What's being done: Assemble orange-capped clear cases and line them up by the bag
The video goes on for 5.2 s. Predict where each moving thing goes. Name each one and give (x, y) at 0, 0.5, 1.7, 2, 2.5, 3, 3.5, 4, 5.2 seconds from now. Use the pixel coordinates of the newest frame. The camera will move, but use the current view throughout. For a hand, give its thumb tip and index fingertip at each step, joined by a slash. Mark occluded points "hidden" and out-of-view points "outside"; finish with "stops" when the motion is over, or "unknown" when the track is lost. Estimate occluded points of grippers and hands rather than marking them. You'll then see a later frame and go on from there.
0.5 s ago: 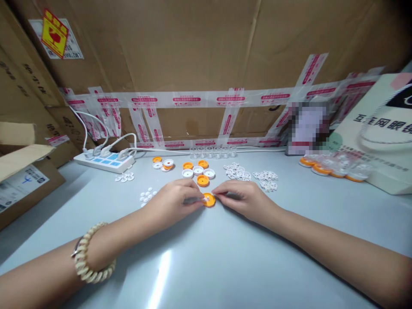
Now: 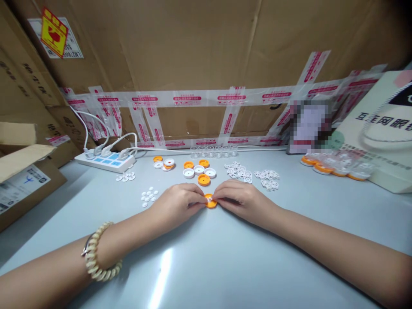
white round cap insert: (189, 173) (189, 173) (189, 173) (190, 172) (190, 169) (201, 192) (206, 193) (210, 194) (213, 197)
left hand: (204, 204)/(210, 206) (204, 204)/(211, 206) (190, 176)/(189, 166) (192, 176)/(191, 168) (191, 171)/(195, 163) (201, 198)/(210, 189) (208, 199)/(212, 190) (211, 199)/(217, 188) (215, 207)/(221, 205)
right hand: (217, 200)/(212, 204) (219, 202)/(212, 206) (216, 209)/(212, 188) (216, 207)/(214, 191) (217, 208)/(213, 191) (216, 209)/(212, 189) (219, 210)/(213, 190) (218, 210)/(213, 191) (220, 210)/(221, 193)

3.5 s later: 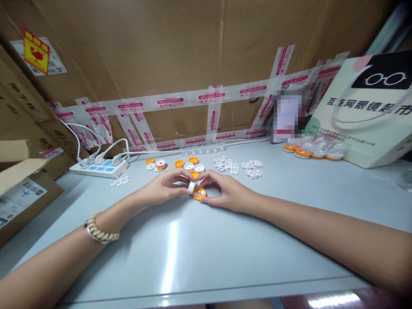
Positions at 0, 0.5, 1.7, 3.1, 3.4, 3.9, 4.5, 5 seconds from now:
orange round cap: (200, 194) (199, 195) hidden (191, 182) (197, 183) (204, 176) (202, 181) (200, 184)
white round cap insert: (191, 187) (194, 187) (198, 190) (192, 178) (198, 176) (201, 173) (197, 180) (196, 182)
left hand: (192, 192)/(196, 183) (194, 191)/(199, 181) (199, 199)/(205, 195) (192, 184)/(201, 175) (194, 185)/(202, 175) (195, 182)/(202, 176) (196, 188)/(200, 178) (194, 189)/(197, 180)
right hand: (203, 200)/(197, 183) (203, 201)/(197, 184) (204, 201)/(204, 185) (196, 182)/(191, 182) (199, 179)/(196, 176) (205, 175)/(204, 174) (203, 180)/(202, 180) (202, 182)/(199, 182)

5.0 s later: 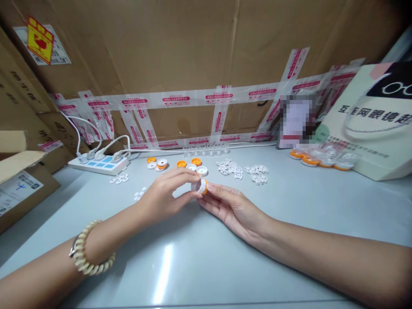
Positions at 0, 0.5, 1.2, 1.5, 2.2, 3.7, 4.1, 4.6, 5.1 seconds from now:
white round cap insert: (202, 186) (203, 183) (205, 185) (204, 185) (211, 182) (202, 185) (202, 185) (199, 187) (198, 196)
left hand: (198, 193)/(202, 184) (201, 190)/(201, 177) (200, 193)/(203, 185) (200, 192)/(203, 181) (206, 187)/(209, 176) (203, 194)/(200, 182) (202, 193)/(201, 182) (201, 195)/(205, 183) (201, 203)/(209, 193)
right hand: (207, 186)/(203, 186) (210, 183)/(206, 183) (210, 186)/(207, 188) (210, 184)/(205, 184) (215, 181)/(212, 183) (210, 184)/(205, 184) (209, 185)/(205, 186) (208, 185)/(202, 185) (202, 196)/(201, 192)

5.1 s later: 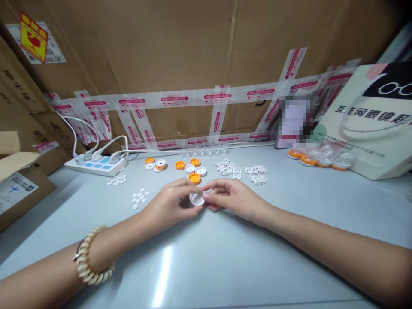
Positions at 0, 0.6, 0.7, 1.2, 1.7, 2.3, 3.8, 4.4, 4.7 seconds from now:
white round cap insert: (197, 197) (196, 199) (196, 200) (195, 198) (189, 201) stops
white lens basket frame: hidden (248, 171) (248, 171) (245, 169) (195, 183) (184, 181) (201, 192) (197, 189) (199, 192)
white perforated basket lid: hidden hidden hidden hidden hidden (231, 160) (206, 182) (203, 185) (203, 190)
left hand: (201, 204)/(208, 194) (203, 211)/(204, 192) (201, 210)/(203, 192) (198, 206)/(203, 190) (198, 197)/(199, 171) (188, 192)/(191, 170) (201, 205)/(207, 182) (199, 200)/(201, 180) (203, 202)/(209, 184)
right hand: (201, 197)/(200, 193) (243, 173)/(247, 170) (243, 174)/(248, 172) (244, 172)/(250, 171) (198, 186)/(200, 196) (226, 162)/(232, 166) (204, 180)/(209, 177) (202, 186)/(197, 181) (202, 189)/(200, 186)

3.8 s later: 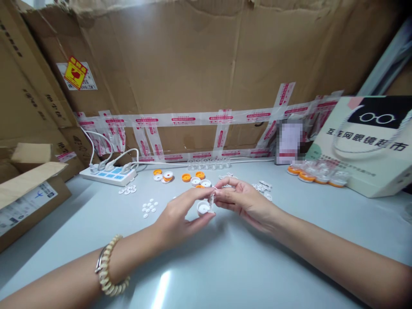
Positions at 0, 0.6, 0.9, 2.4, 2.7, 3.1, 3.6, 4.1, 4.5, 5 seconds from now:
white lens basket frame: (212, 202) (208, 199) (210, 202) (210, 202) (212, 203) (212, 204) (215, 210) (199, 189) (203, 193) (213, 205)
white perforated basket lid: (215, 193) (213, 196) (213, 200) (211, 200) (213, 201) (213, 200) (214, 207) (198, 187) (202, 190) (212, 202)
white perforated basket lid: hidden hidden hidden hidden hidden hidden hidden (240, 183) (240, 179) (217, 198)
left hand: (211, 214)/(217, 193) (209, 209)/(212, 192) (213, 210)/(218, 195) (217, 215)/(218, 194) (217, 216)/(218, 195) (218, 216)/(218, 195) (221, 225)/(221, 200) (204, 198)/(203, 180) (206, 203)/(204, 182) (214, 216)/(219, 196)
right hand: (214, 192)/(218, 189) (212, 196)/(208, 192) (213, 199)/(210, 196) (215, 199)/(203, 195) (216, 198)/(205, 197) (207, 204)/(200, 202) (215, 204)/(206, 212) (242, 180)/(242, 180) (238, 180)/(241, 182) (212, 195)/(223, 196)

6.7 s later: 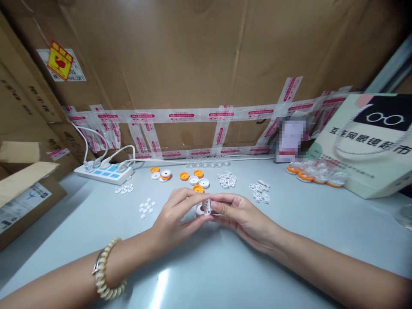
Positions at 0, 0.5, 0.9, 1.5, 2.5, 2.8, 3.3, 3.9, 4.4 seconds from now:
white lens basket frame: (207, 207) (208, 207) (209, 209) (204, 197) (200, 203) (200, 204) (201, 206) stops
white perforated basket lid: (209, 205) (210, 206) (207, 201) (204, 196) (200, 202) (200, 203) (201, 206) (200, 208) hidden
clear plastic case cup: (226, 163) (226, 163) (226, 163) (226, 163) (226, 163) (226, 163) (226, 163) (230, 157) (204, 196)
left hand: (208, 215)/(215, 196) (209, 213)/(215, 198) (209, 213)/(215, 201) (205, 215)/(202, 205) (205, 214)/(203, 205) (204, 214)/(203, 205) (203, 215)/(201, 205) (203, 217)/(201, 208) (204, 218)/(203, 208)
right hand: (211, 203)/(204, 198) (211, 202)/(204, 198) (204, 207)/(201, 203) (204, 201)/(200, 196) (202, 205)/(193, 201) (203, 204)/(194, 200) (226, 162)/(225, 149) (227, 157)/(231, 149) (206, 203)/(204, 190)

